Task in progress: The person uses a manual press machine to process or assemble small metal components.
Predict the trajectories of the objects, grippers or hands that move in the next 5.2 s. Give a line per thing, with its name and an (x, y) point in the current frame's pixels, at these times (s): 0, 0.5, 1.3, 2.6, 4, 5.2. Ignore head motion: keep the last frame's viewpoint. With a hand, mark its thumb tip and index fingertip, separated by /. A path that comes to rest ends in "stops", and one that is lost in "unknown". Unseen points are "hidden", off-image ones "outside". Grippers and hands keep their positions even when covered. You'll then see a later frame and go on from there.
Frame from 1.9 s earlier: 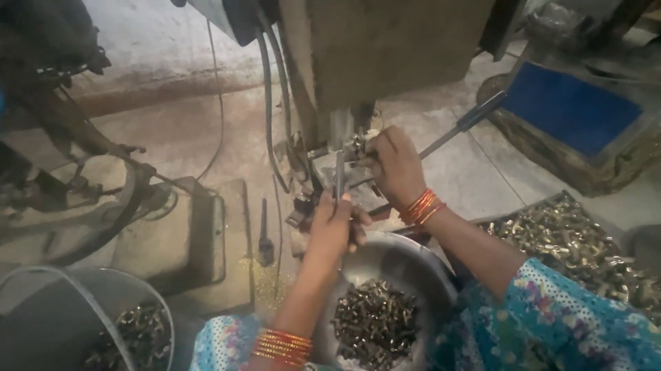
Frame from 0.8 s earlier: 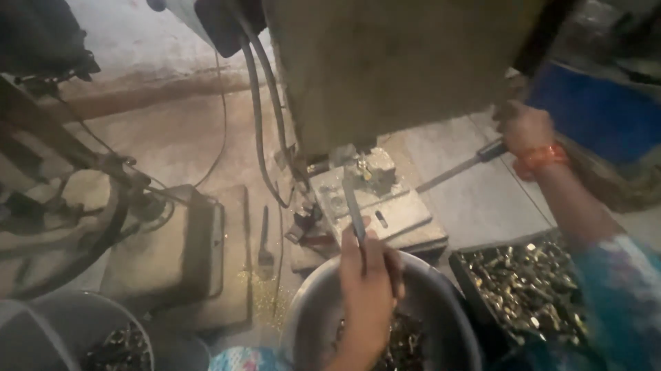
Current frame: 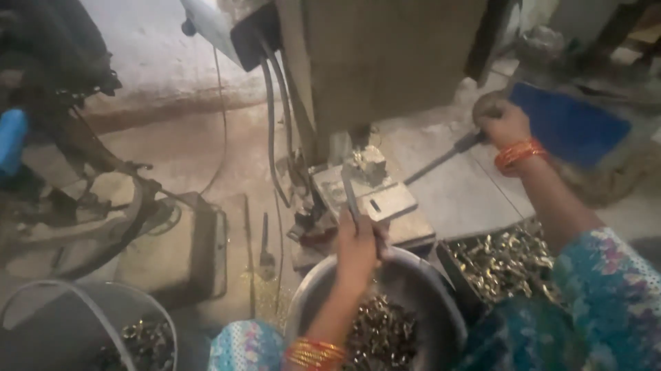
flat steel clamp lever: (351, 199) (325, 203) (328, 200) (322, 203) (337, 196) (315, 199)
dark press feed handle: (506, 72) (478, 73) (478, 73) (478, 73) (476, 99) (464, 63)
small brass fitting: hidden hidden (454, 202) (366, 200) (342, 149) hidden
left hand: (365, 214)/(366, 208) (328, 222)/(334, 220) (333, 221)/(337, 218) (325, 219)/(331, 216) (352, 212)/(353, 199) (320, 213)/(326, 214)
right hand: (481, 118)/(484, 109) (472, 266)/(469, 260) (454, 209)/(453, 203) (376, 212)/(369, 201) (468, 132)/(462, 133) (478, 278)/(467, 260)

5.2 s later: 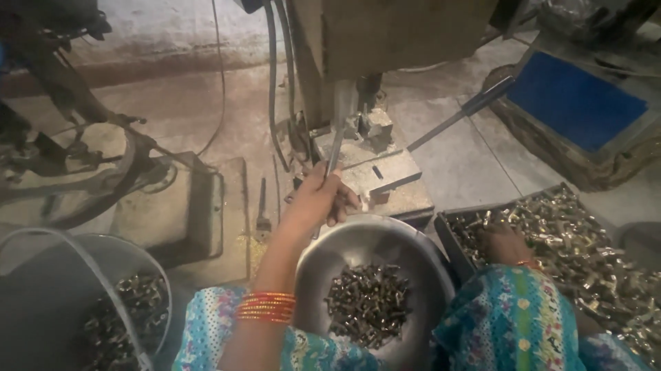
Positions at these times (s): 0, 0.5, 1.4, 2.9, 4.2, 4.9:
flat steel clamp lever: (334, 157) (338, 155) (342, 149) (361, 155) (358, 148) (340, 140)
dark press feed handle: (508, 14) (508, 14) (508, 14) (508, 14) (526, 29) hidden
left hand: (338, 171)/(344, 174) (343, 167)/(348, 172) (347, 164)/(350, 165) (379, 168)/(381, 173) (370, 160)/(377, 169) (345, 161)/(348, 156)
right hand: (487, 250)/(476, 232) (487, 250)/(485, 245) (488, 230)/(483, 220) (377, 129)/(377, 114) (502, 75)/(502, 65) (477, 212)/(472, 209)

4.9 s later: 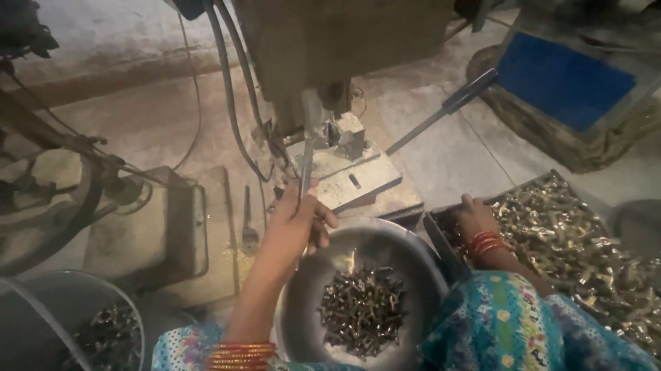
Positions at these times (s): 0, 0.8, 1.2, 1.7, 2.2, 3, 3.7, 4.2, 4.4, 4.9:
flat steel clamp lever: (307, 169) (311, 171) (317, 171) (310, 172) (306, 170) (336, 179) (332, 170) (312, 165) (313, 170) (313, 175)
dark press feed handle: hidden hidden hidden (479, 1) (479, 1) (482, 22) (479, 41) (479, 10) stops
small brass fitting: hidden hidden hidden hidden (360, 162) (338, 129) (338, 129) (338, 129) (338, 129) hidden
left hand: (312, 193)/(317, 184) (317, 193)/(322, 188) (322, 193)/(327, 190) (316, 191)/(321, 189) (308, 192)/(314, 187) (350, 190)/(357, 188) (348, 185)/(353, 185) (313, 185)/(320, 184) (317, 188)/(323, 189) (315, 195)/(320, 195)
right hand: (461, 221)/(456, 217) (465, 230)/(460, 221) (466, 230)/(454, 217) (474, 239)/(473, 237) (366, 174)/(368, 164) (462, 60)/(465, 56) (466, 103)/(464, 97) (496, 152)/(497, 140) (494, 260)/(493, 243) (489, 238)/(494, 233)

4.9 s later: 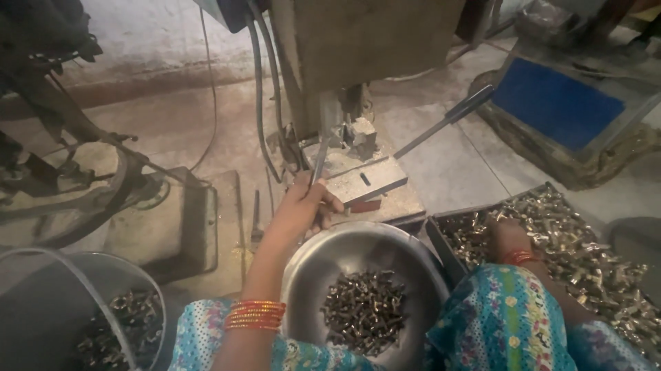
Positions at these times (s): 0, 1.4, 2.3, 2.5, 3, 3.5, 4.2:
flat steel clamp lever: (319, 163) (316, 161) (343, 164) (334, 160) (345, 160) (319, 152) (319, 161)
dark press feed handle: (477, 23) (477, 23) (478, 35) (482, 49) (483, 28) (475, 2) (475, 2)
small brass fitting: hidden (344, 144) (343, 116) (343, 116) (343, 116) (343, 116) hidden
left hand: (321, 181)/(325, 182) (319, 178)/(326, 177) (357, 179)/(366, 180) (351, 179)/(354, 169) (358, 174)/(362, 172) (322, 170)/(327, 171) (322, 180)/(326, 173)
right hand: (486, 236)/(490, 232) (354, 162)/(350, 151) (458, 83)/(468, 77) (470, 98)/(463, 95) (468, 92)/(472, 95) (476, 159)/(477, 160) (451, 221)/(451, 218)

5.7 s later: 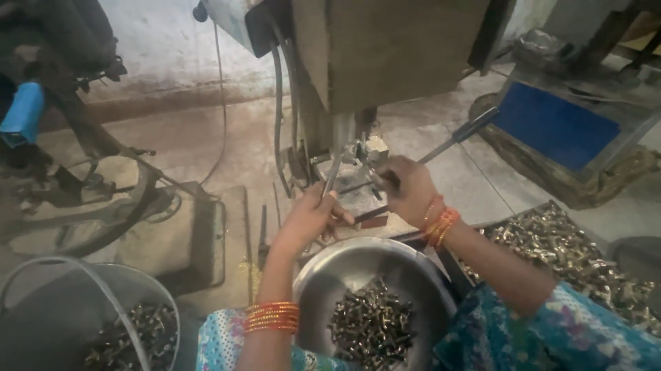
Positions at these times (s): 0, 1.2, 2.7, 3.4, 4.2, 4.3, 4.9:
flat steel clamp lever: (332, 176) (349, 175) (339, 174) (337, 181) (350, 183) (358, 179) (347, 177)
dark press feed handle: (492, 36) (488, 79) (487, 46) (487, 46) (487, 46) (487, 46) (501, 79)
small brass fitting: (374, 176) (357, 138) hidden hidden hidden hidden hidden
small brass fitting: hidden hidden hidden (399, 176) (356, 144) (366, 139) (362, 122)
left hand: (332, 193)/(337, 190) (363, 190)/(362, 179) (341, 198)/(343, 191) (342, 198)/(346, 197) (368, 201)/(380, 215) (375, 194)/(389, 206) (361, 191)/(361, 181)
right hand: (384, 180)/(380, 174) (464, 133)/(458, 136) (488, 230)/(496, 226) (407, 178)/(400, 171) (368, 161)/(366, 150) (385, 151)/(382, 137) (480, 124)/(477, 126)

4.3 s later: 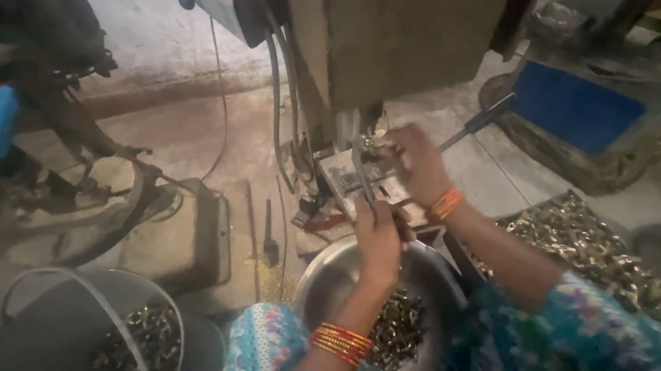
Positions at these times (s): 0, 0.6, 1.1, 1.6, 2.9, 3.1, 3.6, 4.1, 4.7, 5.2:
flat steel clamp lever: (364, 182) (351, 182) (364, 173) (344, 163) (341, 173) (341, 173) (344, 172) (349, 172) (347, 167) (342, 171)
dark press feed handle: (514, 29) (519, 67) (503, 53) (508, 29) stops
small brass fitting: (370, 144) (365, 125) (365, 125) hidden hidden hidden hidden hidden hidden hidden
small brass fitting: hidden hidden hidden hidden hidden hidden hidden hidden (524, 192) (398, 163)
left hand: (382, 198)/(397, 211) (366, 198)/(366, 186) (377, 189)/(385, 190) (348, 184)/(352, 178) (344, 192)/(349, 184) (341, 194)/(346, 192) (346, 190)/(350, 192) (351, 189)/(355, 193) (347, 191)/(349, 189) (344, 189)/(348, 185)
right hand: (392, 152)/(389, 137) (495, 116)/(492, 117) (487, 106)/(492, 104) (485, 206)/(485, 202) (469, 232)/(474, 233) (488, 220)/(490, 222) (536, 252)/(526, 230) (523, 254)/(535, 254) (520, 193)/(520, 196) (404, 166)/(403, 157)

